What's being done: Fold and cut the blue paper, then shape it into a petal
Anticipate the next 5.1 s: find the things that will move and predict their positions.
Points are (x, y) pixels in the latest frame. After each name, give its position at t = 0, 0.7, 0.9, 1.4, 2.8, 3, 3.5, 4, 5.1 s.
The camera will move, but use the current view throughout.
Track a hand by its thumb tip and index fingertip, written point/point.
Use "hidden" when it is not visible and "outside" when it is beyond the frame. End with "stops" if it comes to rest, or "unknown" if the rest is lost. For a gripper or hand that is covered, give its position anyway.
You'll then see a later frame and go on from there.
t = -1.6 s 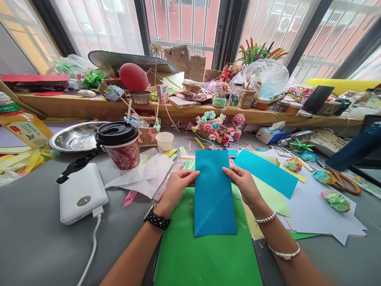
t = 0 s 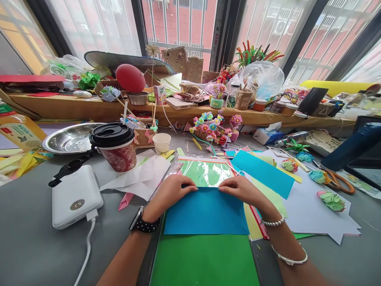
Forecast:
creased blue paper sheet: (206, 211) (202, 205) (205, 211) (203, 223) (219, 208) (214, 211) (207, 214) (202, 206) (207, 203)
left hand: (197, 187)/(197, 191) (192, 184)/(191, 188) (195, 188)/(194, 191) (202, 195)/(204, 198) (183, 180)/(183, 186) (189, 178)/(190, 180) (194, 187)/(194, 191) (188, 182)/(188, 186) (199, 180)/(208, 174)
right hand: (219, 189)/(218, 193) (230, 170)/(228, 172) (213, 187)/(211, 187) (208, 195)/(206, 199) (223, 185)/(223, 188) (219, 187)/(218, 190) (219, 188)/(217, 191) (233, 176)/(231, 179) (209, 189)/(201, 177)

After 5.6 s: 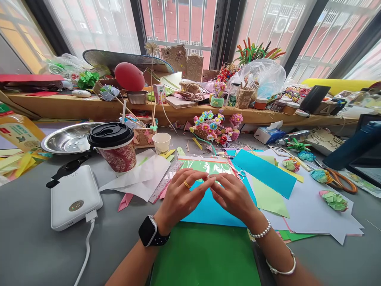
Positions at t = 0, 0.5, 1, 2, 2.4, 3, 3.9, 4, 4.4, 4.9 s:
creased blue paper sheet: (209, 207) (210, 207) (210, 208) (210, 207) (210, 207) (209, 207) (209, 207) (208, 207) (214, 210) (206, 190)
left hand: (202, 185)/(217, 181) (202, 189)/(214, 185) (203, 190)/(213, 186) (202, 188)/(214, 185) (203, 188)/(211, 185) (201, 184)/(213, 181) (192, 186)/(191, 185) (193, 184)/(194, 185) (203, 185)/(203, 187) (188, 174)/(189, 175)
right hand: (216, 188)/(205, 183) (215, 189)/(205, 185) (215, 190)/(206, 186) (216, 189)/(206, 184) (215, 189)/(205, 183) (213, 188)/(207, 184) (209, 190)/(203, 170) (209, 189)/(203, 171) (210, 187)/(208, 188) (235, 169)/(231, 168)

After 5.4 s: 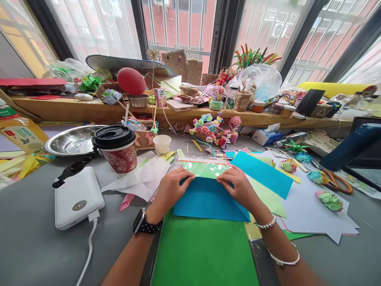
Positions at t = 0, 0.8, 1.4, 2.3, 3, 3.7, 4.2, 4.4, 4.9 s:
creased blue paper sheet: (211, 199) (210, 199) (199, 163) (215, 158) (210, 166) (215, 175) (204, 163) (195, 153) (214, 166)
left hand: (193, 177)/(194, 179) (193, 177)/(194, 179) (176, 162)/(176, 163) (189, 168)/(188, 162) (205, 181)/(196, 156) (218, 198)/(202, 164) (197, 177)/(196, 160) (188, 171)/(187, 159) (197, 178)/(191, 160)
right hand: (218, 181)/(216, 183) (220, 179)/(216, 181) (237, 162)/(228, 165) (217, 173)/(222, 183) (213, 180)/(219, 189) (217, 187)/(220, 192) (222, 178)/(223, 184) (231, 168)/(230, 169) (227, 132)/(228, 128)

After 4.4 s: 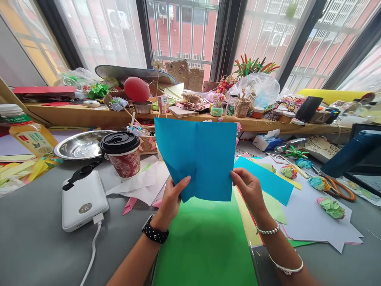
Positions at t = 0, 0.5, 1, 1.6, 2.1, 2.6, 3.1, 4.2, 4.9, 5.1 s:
creased blue paper sheet: (196, 159) (215, 171) (215, 155) (218, 158) (223, 163) (227, 167) stops
left hand: (190, 176)/(189, 165) (199, 183)/(193, 166) (200, 145)/(204, 130) (211, 146)/(216, 145) (211, 146)/(216, 148) (218, 147)/(220, 149) (219, 148)/(221, 151) (217, 149)/(220, 152) stops
right hand: (232, 173)/(231, 174) (227, 139)/(228, 135) (228, 145)/(222, 144) (229, 143)/(223, 134) (227, 146)/(219, 146) stops

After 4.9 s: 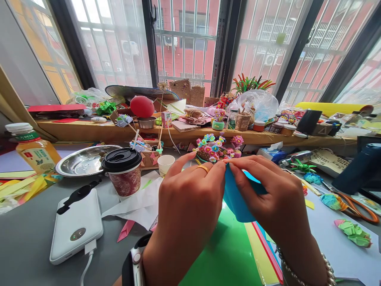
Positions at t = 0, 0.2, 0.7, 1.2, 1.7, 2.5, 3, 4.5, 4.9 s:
creased blue paper sheet: (234, 191) (234, 192) (236, 192) (227, 251) (227, 249) (227, 249) (223, 247) (228, 244) (228, 245)
left hand: (221, 169)/(226, 170) (221, 170)/(225, 172) (226, 171)/(228, 172) (221, 207)/(228, 215) (221, 205)/(227, 211) (223, 208)/(227, 213) (220, 207)/(219, 207) (222, 206)/(217, 201) (222, 209)/(209, 207)
right hand: (235, 170)/(226, 166) (235, 169)/(225, 168) (238, 169)/(228, 168) (236, 210)/(234, 216) (236, 209)/(234, 215) (237, 210)/(234, 218) (231, 205)/(225, 211) (232, 205)/(232, 209) (231, 204)/(231, 210)

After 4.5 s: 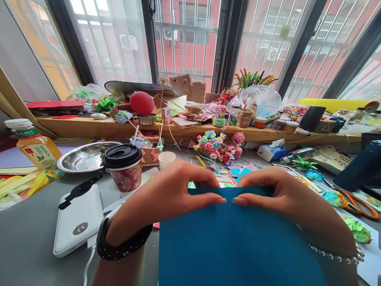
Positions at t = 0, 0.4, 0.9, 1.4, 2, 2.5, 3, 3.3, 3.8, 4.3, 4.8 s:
creased blue paper sheet: (231, 241) (231, 241) (232, 241) (233, 242) (234, 241) (236, 233) (227, 204) (223, 208) (233, 211) (227, 202) (227, 219)
left hand: (225, 202)/(220, 197) (224, 206)/(211, 204) (225, 203)/(215, 203) (228, 206)/(216, 206) (228, 205)/(217, 206) (210, 188)/(209, 172) (201, 164)/(200, 167) (199, 164)/(199, 164) (232, 172)/(231, 167) (231, 168)/(233, 171) (233, 173)/(237, 177)
right hand: (235, 201)/(234, 205) (234, 200)/(234, 206) (236, 199)/(236, 206) (238, 202)/(237, 207) (239, 201)/(238, 206) (244, 189)/(243, 191) (251, 165)/(249, 164) (252, 162)/(248, 162) (246, 157)/(240, 158) (249, 161)/(244, 164) (246, 169)/(243, 169)

